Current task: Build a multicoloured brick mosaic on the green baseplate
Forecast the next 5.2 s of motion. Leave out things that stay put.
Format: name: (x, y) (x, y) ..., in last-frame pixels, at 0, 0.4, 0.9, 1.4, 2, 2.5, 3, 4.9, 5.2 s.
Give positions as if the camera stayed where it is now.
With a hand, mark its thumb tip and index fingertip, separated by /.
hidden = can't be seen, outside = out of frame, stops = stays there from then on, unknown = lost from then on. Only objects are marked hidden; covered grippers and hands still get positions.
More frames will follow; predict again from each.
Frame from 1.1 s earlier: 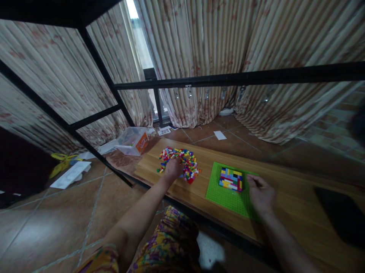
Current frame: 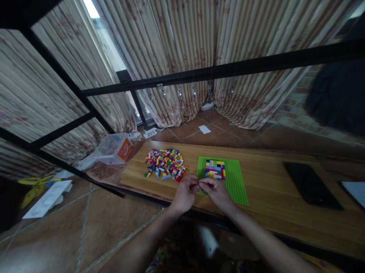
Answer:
left hand: (199, 188)/(199, 180) (198, 186)/(199, 181) (204, 187)/(207, 174) (205, 186)/(210, 176) (206, 187)/(210, 175) (207, 187)/(209, 175) (206, 187)/(209, 175) (208, 174)/(209, 174) (208, 175)/(210, 176)
right hand: (200, 183)/(197, 185) (204, 179)/(200, 181) (205, 173)/(202, 174) (208, 172)/(205, 173) (211, 171)/(208, 174) (213, 172)/(209, 175) (213, 172)/(210, 174) (220, 169)/(220, 164) (221, 170)/(220, 165)

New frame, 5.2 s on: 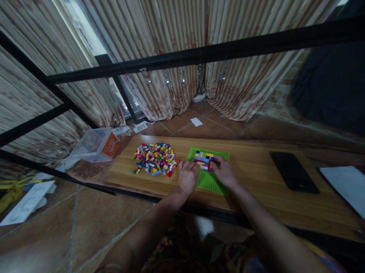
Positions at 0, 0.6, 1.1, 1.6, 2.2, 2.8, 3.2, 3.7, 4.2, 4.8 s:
left hand: (199, 169)/(201, 170) (174, 169)/(177, 166) (187, 170)/(189, 171) (195, 171)/(198, 171) (195, 171)/(197, 172) (195, 172)/(197, 173) (173, 169)/(172, 168) (179, 169)/(181, 170) (194, 170)/(196, 171) (194, 172)/(196, 173)

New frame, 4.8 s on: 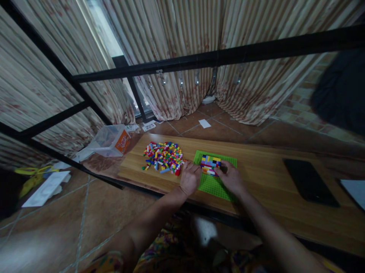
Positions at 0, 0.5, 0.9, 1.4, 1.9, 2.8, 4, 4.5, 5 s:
green baseplate with brick mosaic: (214, 175) (214, 175) (214, 175) (214, 175) (214, 175) (212, 174) (220, 191) (220, 193) (220, 195)
left hand: (201, 172)/(203, 174) (181, 163)/(183, 159) (182, 164)/(185, 163) (195, 168)/(197, 170) (198, 170)/(201, 170) (195, 178)/(199, 170) (195, 187)/(196, 179) (195, 183)/(198, 178) (199, 194)/(198, 179)

